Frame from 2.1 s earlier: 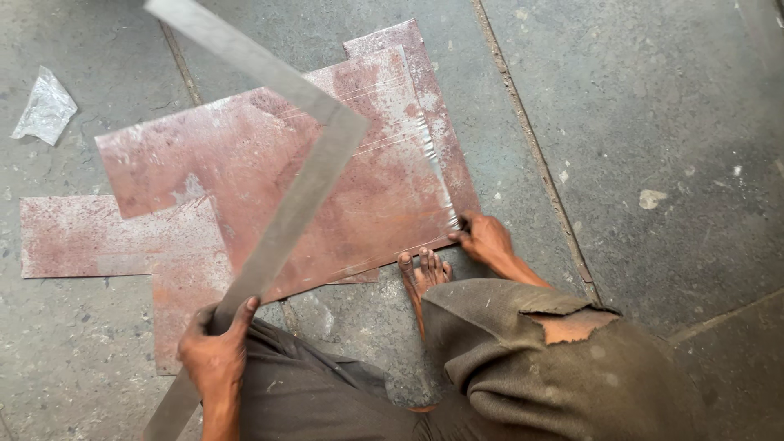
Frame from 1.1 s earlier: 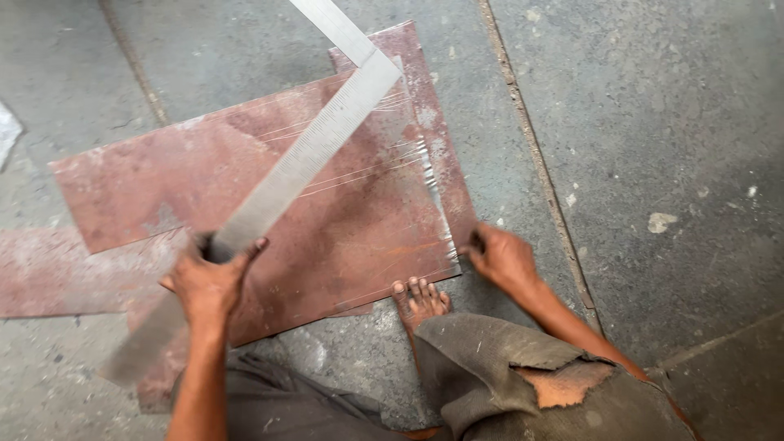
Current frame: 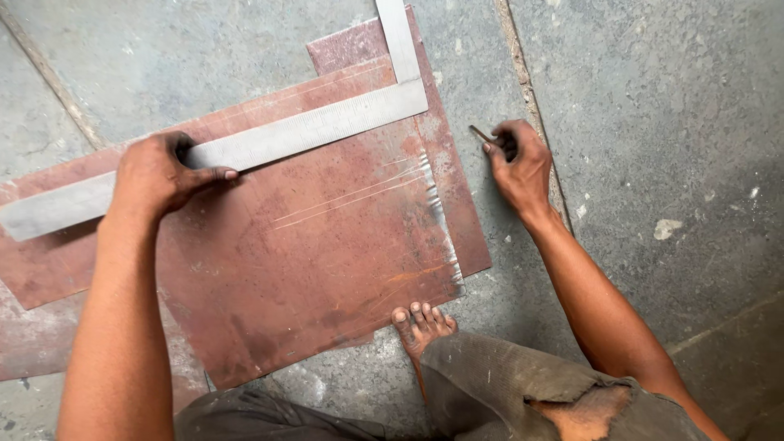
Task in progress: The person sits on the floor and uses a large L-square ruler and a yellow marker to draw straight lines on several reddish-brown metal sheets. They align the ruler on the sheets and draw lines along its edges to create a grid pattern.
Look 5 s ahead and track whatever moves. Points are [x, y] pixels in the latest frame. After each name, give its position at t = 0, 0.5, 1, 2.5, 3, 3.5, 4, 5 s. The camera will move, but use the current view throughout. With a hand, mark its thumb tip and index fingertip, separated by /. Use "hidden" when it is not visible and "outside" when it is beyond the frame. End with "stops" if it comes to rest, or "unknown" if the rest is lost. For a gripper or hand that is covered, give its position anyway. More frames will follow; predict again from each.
steel L-square ruler: [260, 145] [258, 143] [260, 143] [263, 141] [241, 154] [239, 160] [241, 159] [245, 156]
yellow marker: [485, 137] [462, 133] [422, 128] [410, 119] [376, 178] [366, 206] [367, 206] [478, 100]
left hand: [233, 179]/[191, 153] [237, 182]/[193, 155] [243, 182]/[195, 154] [242, 179]/[201, 154] [213, 187]/[171, 162] [207, 197]/[165, 180] [212, 197]/[168, 173] [215, 196]/[171, 173]
right hand: [489, 142]/[495, 132] [454, 125]/[443, 123] [412, 133]/[412, 121] [417, 110]/[414, 118] [379, 181]/[375, 175] [372, 217]/[369, 205] [372, 215]/[367, 202] [470, 99]/[471, 87]

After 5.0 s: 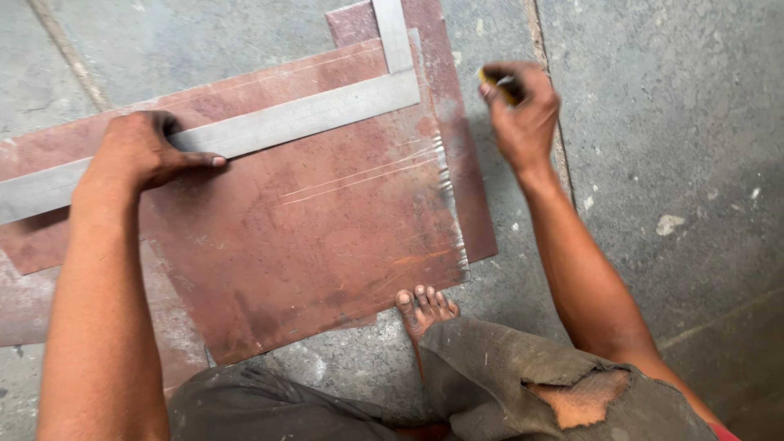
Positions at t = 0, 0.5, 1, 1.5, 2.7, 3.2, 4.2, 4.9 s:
yellow marker: [495, 85] [477, 97] [476, 95] [466, 103] hidden [400, 120] [388, 134] [392, 138]
left hand: [220, 170]/[174, 144] [215, 175]/[163, 142] [216, 176]/[163, 143] [214, 175]/[165, 151] [221, 166]/[178, 133] [225, 172]/[177, 140] [220, 170]/[180, 149] [160, 187]/[112, 153]
right hand: [488, 84]/[489, 71] [465, 98]/[464, 85] [462, 97]/[460, 85] [457, 107]/[454, 93] [428, 176]/[416, 175] [395, 125]/[396, 120] [396, 137]/[391, 128] [395, 141]/[395, 131]

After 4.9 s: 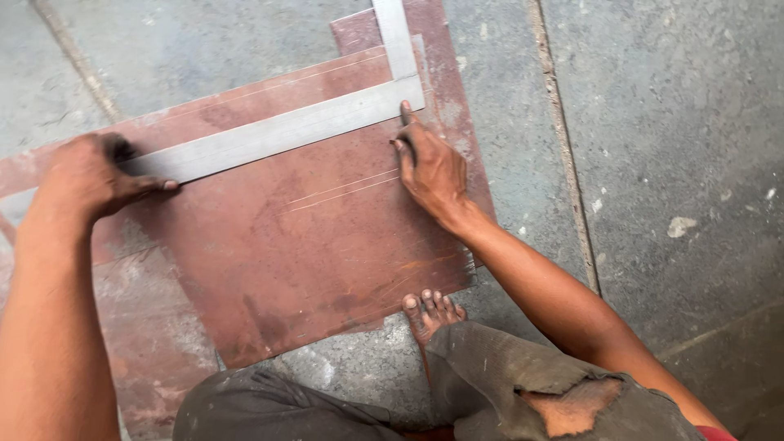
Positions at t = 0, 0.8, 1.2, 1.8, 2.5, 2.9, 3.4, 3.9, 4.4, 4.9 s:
steel L-square ruler: [255, 141] [271, 126] [270, 128] [268, 127] [269, 127] [270, 126] [270, 126] [301, 244] [313, 232] [315, 236]
yellow marker: [397, 141] [329, 152] [319, 145] [300, 144] [298, 150] [320, 137] [349, 120] [514, 191] [520, 229] [473, 230]
left hand: [170, 192]/[124, 159] [193, 178]/[149, 142] [193, 178]/[146, 140] [195, 175]/[146, 139] [195, 179]/[148, 142] [194, 174]/[147, 135] [195, 169]/[148, 133] [252, 289]/[220, 273] [260, 273]/[227, 252] [263, 279]/[230, 253]
right hand: [400, 144]/[400, 133] [319, 152]/[318, 147] [309, 151]/[308, 142] [305, 134]/[310, 142] [289, 154]/[288, 148] [347, 222]/[352, 210] [353, 128]/[347, 112] [506, 184]/[504, 172] [509, 230]/[511, 219] [464, 233]/[466, 224]

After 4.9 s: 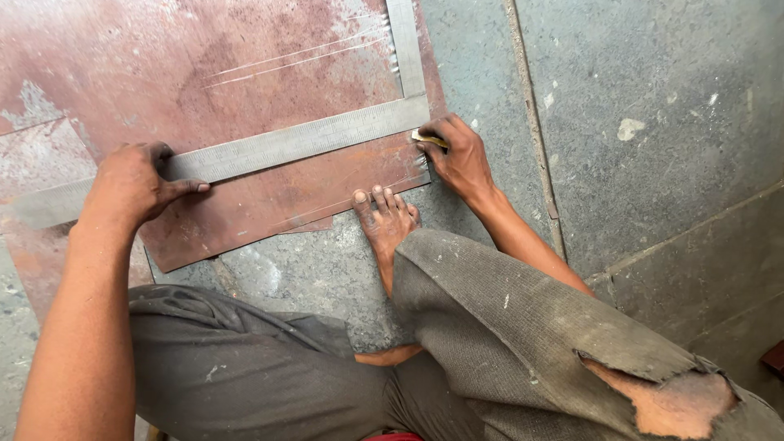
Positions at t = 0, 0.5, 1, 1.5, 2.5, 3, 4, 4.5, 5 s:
steel L-square ruler: [263, 151] [265, 151] [267, 151] [263, 150] [239, 167] [248, 164] stops
yellow marker: [429, 138] [446, 133] [425, 138] [426, 127] [428, 102] [444, 103] [400, 146] [401, 152] [365, 160]
left hand: [204, 190]/[167, 163] [206, 191]/[168, 164] [207, 194]/[168, 164] [208, 192]/[172, 166] [172, 216]/[130, 186] [177, 214]/[133, 180] [187, 210]/[142, 178] [191, 208]/[154, 177] [190, 208]/[154, 178]
right hand: [419, 142]/[422, 133] [437, 135]/[439, 128] [418, 145]/[420, 135] [425, 170]/[424, 164] [418, 105]/[420, 92] [431, 103]/[433, 89] [395, 150]/[395, 144] [399, 154]/[396, 148] [396, 145]/[397, 152]

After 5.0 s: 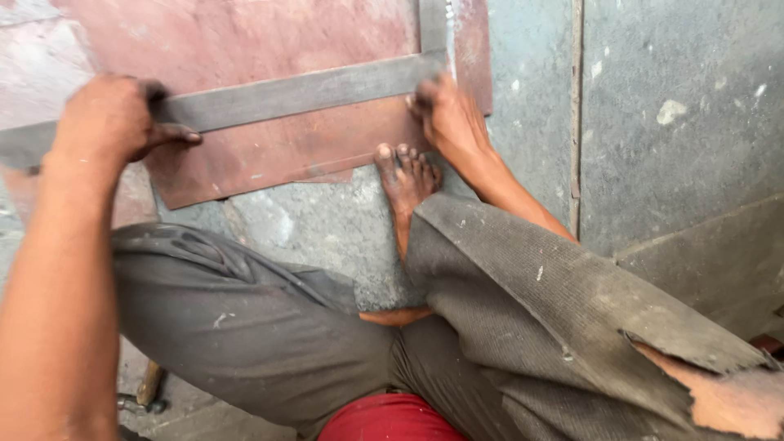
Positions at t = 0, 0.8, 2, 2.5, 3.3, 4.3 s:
steel L-square ruler: [267, 99] [270, 96] [272, 97] [273, 94] [235, 106] [237, 106]
yellow marker: [391, 111] [321, 117] [310, 115] [335, 88] [375, 45] [377, 113]
left hand: [198, 142]/[160, 104] [203, 138]/[169, 98] [211, 139]/[175, 98] [204, 134]/[169, 98] [156, 154]/[104, 106] [141, 157]/[93, 124]
right hand: [424, 99]/[423, 107] [306, 123]/[309, 108] [317, 119]/[319, 116] [428, 112]/[431, 107] [387, 52]/[398, 43] [374, 120]/[373, 108]

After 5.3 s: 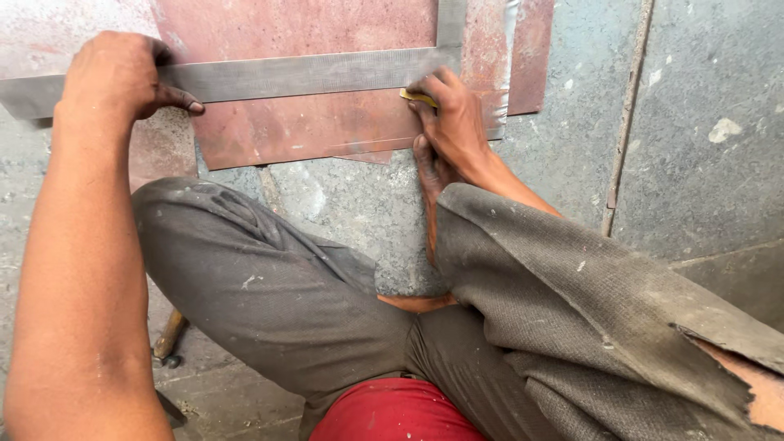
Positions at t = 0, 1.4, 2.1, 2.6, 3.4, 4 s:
steel L-square ruler: [279, 76] outside outside outside outside outside
yellow marker: [418, 98] [501, 68] hidden hidden hidden outside
large notched reddish-brown metal sheet with scribed lines: [306, 31] outside stops
left hand: [196, 114]/[162, 67] [391, 15]/outside outside outside outside outside
right hand: [414, 102]/[413, 91] [481, 78]/[493, 62] [433, 121]/[467, 85] [429, 129]/[463, 94] [466, 94]/[475, 79] outside

